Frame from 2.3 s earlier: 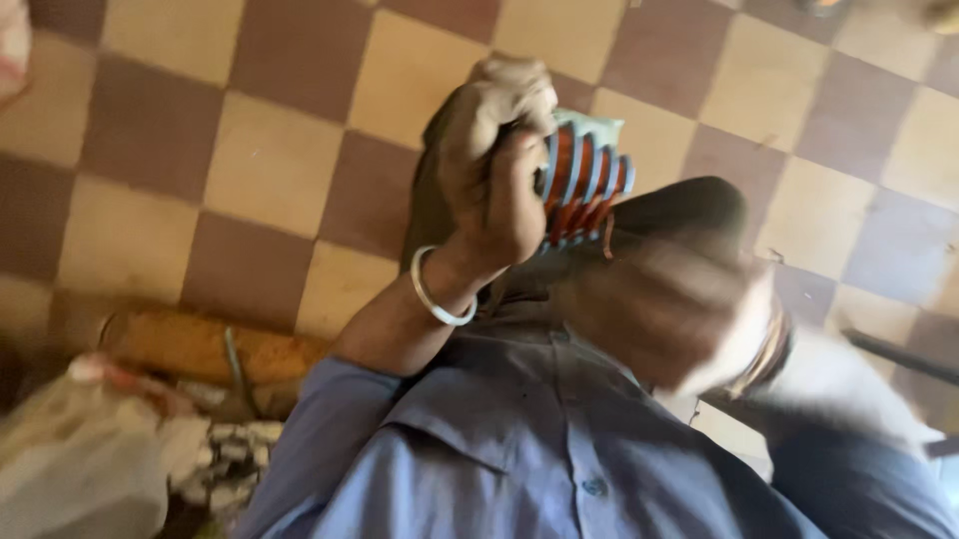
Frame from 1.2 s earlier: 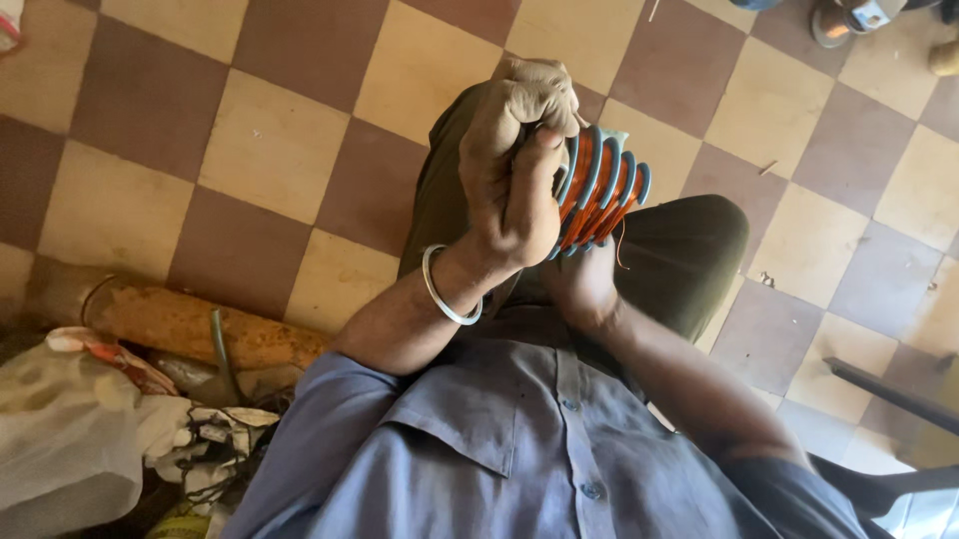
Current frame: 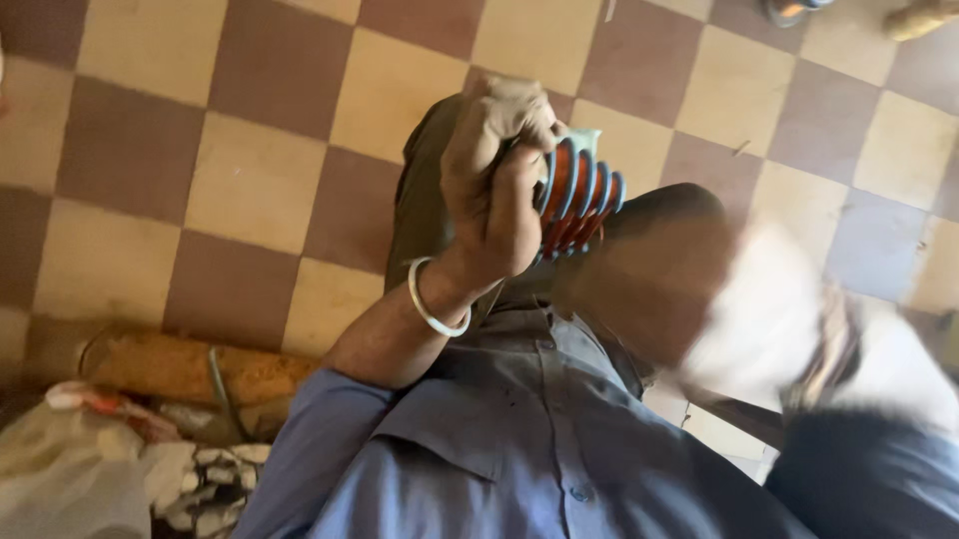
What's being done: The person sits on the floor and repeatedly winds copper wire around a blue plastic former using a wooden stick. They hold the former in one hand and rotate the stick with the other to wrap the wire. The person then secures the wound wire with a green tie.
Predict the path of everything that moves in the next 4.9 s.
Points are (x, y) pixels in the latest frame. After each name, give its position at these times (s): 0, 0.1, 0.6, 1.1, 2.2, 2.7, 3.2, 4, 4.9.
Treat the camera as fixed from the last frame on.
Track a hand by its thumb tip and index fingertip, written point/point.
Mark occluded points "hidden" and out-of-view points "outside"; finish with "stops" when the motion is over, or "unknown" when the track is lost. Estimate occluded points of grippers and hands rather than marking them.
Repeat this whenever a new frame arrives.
blue stepped former with copper coils: (577, 196) (587, 204) (530, 188) (522, 205) (590, 226) (564, 199) (546, 177) (580, 201) (557, 187)
thin copper wire strand: hidden hidden (511, 318) hidden hidden hidden (548, 269) hidden (516, 286)
left hand: (523, 143)/(538, 139) (533, 150)/(549, 150) (472, 140)/(487, 134) (466, 157)/(482, 146) (532, 183)/(546, 172) (509, 149)/(522, 148) (493, 122)/(506, 125) (526, 155)/(542, 152) (502, 139)/(516, 137)
right hand: (629, 306)/(599, 282) (659, 171)/(640, 167) (546, 332)/(530, 317) (514, 288)/(498, 272) (515, 121)/(503, 126) (502, 201)/(499, 189) (617, 245)/(590, 242) (574, 67)/(577, 55) (558, 333)/(532, 314)

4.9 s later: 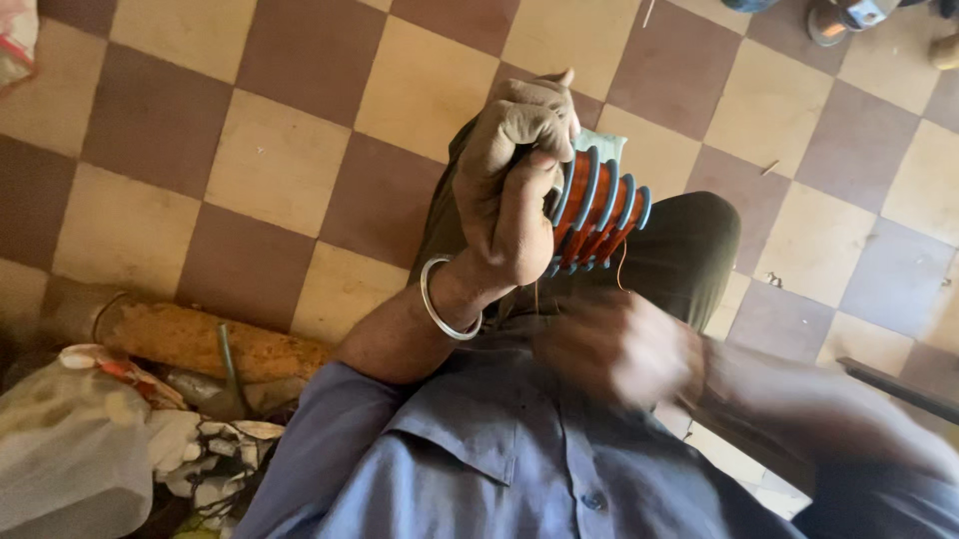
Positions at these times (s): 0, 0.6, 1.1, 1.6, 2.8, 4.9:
blue stepped former with copper coils: (596, 210) (599, 219) (606, 238) (612, 247) (607, 218) hidden
left hand: (544, 155)/(559, 154) (548, 165)/(565, 164) (558, 184)/(572, 186) (562, 192)/(576, 194) (557, 162)/(575, 159) unknown
right hand: (575, 351)/(551, 331) (582, 367)/(558, 342) (553, 308)/(538, 292) (554, 247)/(544, 227) (553, 283)/(540, 264) unknown

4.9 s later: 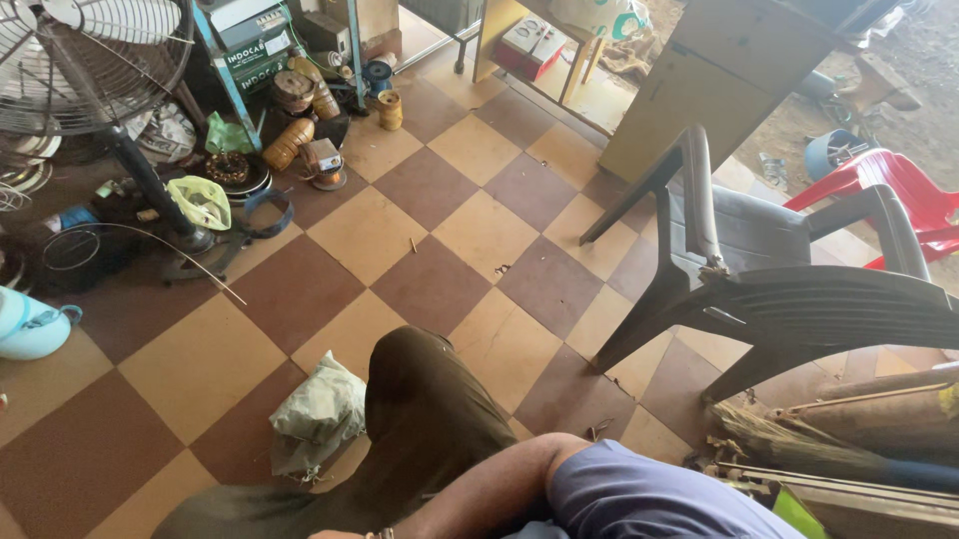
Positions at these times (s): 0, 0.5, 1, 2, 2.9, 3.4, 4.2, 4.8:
thin copper wire strand: hidden hidden hidden outside (162, 521) (181, 503) outside outside

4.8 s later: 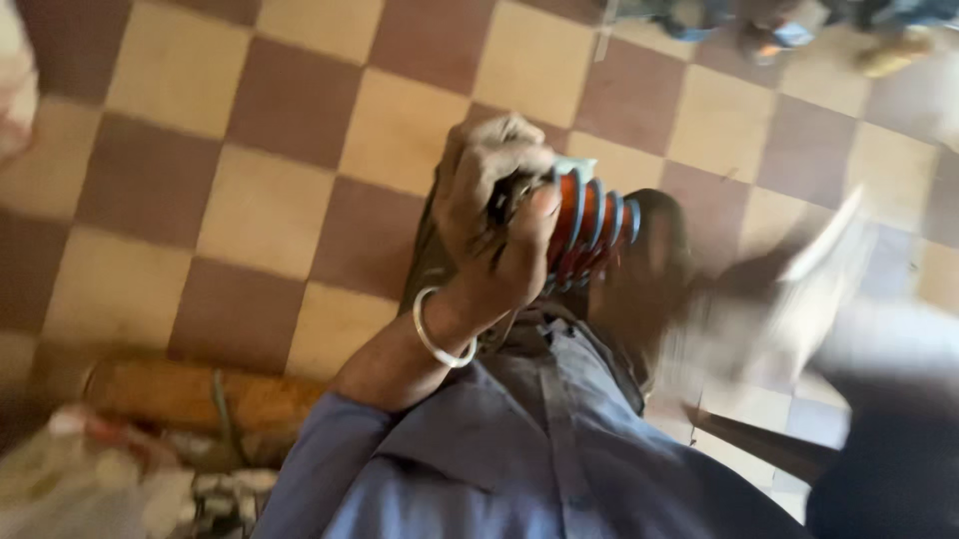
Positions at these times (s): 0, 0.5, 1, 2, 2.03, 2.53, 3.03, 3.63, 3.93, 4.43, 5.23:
blue stepped former with copper coils: (589, 228) (576, 217) (556, 221) (562, 230) (560, 226) (569, 230) (587, 235) (573, 225) (624, 238) (587, 230) (614, 240)
thin copper wire strand: (538, 332) (537, 340) (525, 329) hidden hidden hidden hidden hidden (610, 126) hidden hidden
left hand: (549, 190)/(538, 160) (532, 174)/(524, 144) (513, 183)/(506, 151) (523, 191)/(514, 162) (523, 188)/(515, 160) (532, 186)/(524, 158) (550, 194)/(540, 165) (538, 182)/(527, 155) (583, 193)/(576, 161) (560, 184)/(551, 156) (577, 193)/(568, 164)
right hand: (601, 275)/(592, 273) (605, 384)/(585, 370) (548, 374)/(533, 371) (527, 303)/(498, 289) (539, 325)/(509, 319) (532, 264)/(522, 228) (538, 211)/(525, 178) (536, 283)/(521, 260) (665, 128)/(655, 109) (645, 233)/(623, 224) (562, 177)/(552, 151)

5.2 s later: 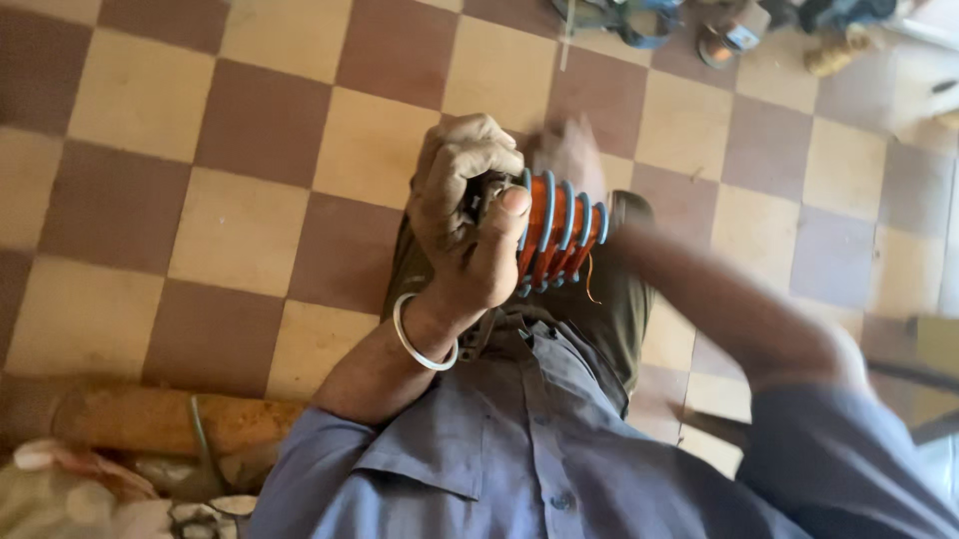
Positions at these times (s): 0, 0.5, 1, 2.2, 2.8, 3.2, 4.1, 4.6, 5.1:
blue stepped former with copper coils: (557, 232) (567, 215) (526, 188) (542, 217) (574, 221) (545, 199) (578, 224) (563, 212) (535, 205)
thin copper wire strand: hidden (558, 112) (518, 308) hidden (552, 125) (551, 124) (548, 121) (527, 230) (508, 328)
left hand: (518, 188)/(510, 162) (528, 167)/(521, 142) (483, 142)/(478, 131) (509, 172)/(495, 151) (537, 180)/(524, 159) (508, 156)/(496, 132) (542, 182)/(531, 153) (532, 167)/(519, 142) (492, 164)/(484, 143)
right hand: (519, 179)/(507, 155) (609, 80)/(573, 86) (572, 342)/(570, 314) (514, 102)/(505, 89) (569, 53)/(544, 32) (567, 307)/(546, 301) (569, 92)/(562, 44) (577, 163)/(553, 158) (565, 315)/(534, 329)

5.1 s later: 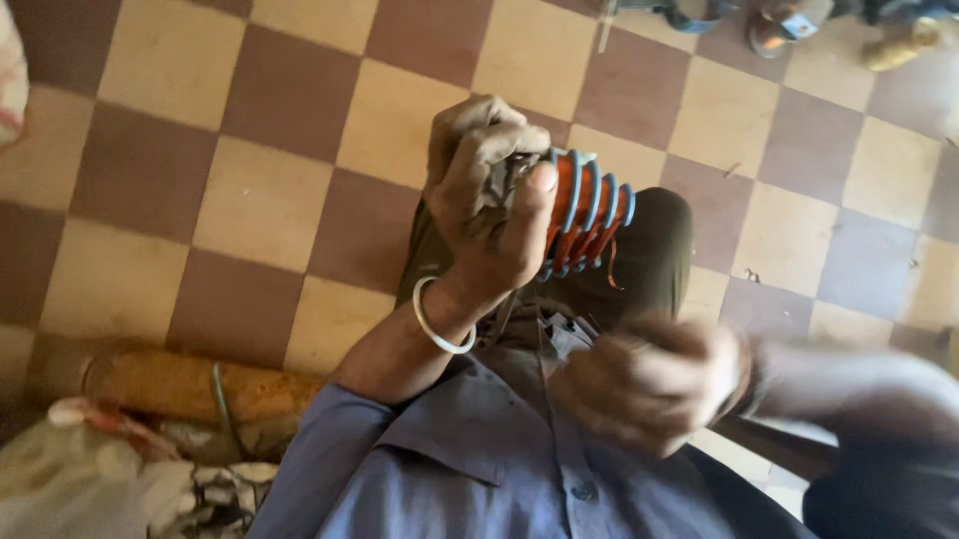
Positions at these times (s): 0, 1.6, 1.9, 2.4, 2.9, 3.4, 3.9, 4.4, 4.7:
blue stepped former with copper coils: (584, 213) (617, 207) (606, 204) (581, 201) (613, 225) (610, 219) (577, 209) (554, 200) (608, 237)
thin copper wire strand: (539, 332) hidden hidden (541, 339) (583, 121) (561, 193) (541, 258) (523, 317) (581, 136)
left hand: (542, 166)/(535, 143) (679, 142)/(669, 113) (668, 137)/(658, 109) (535, 154)/(527, 131) (580, 185)/(569, 148) (577, 176)/(571, 139) (544, 165)/(536, 138) (517, 155)/(508, 131) (571, 191)/(565, 161)

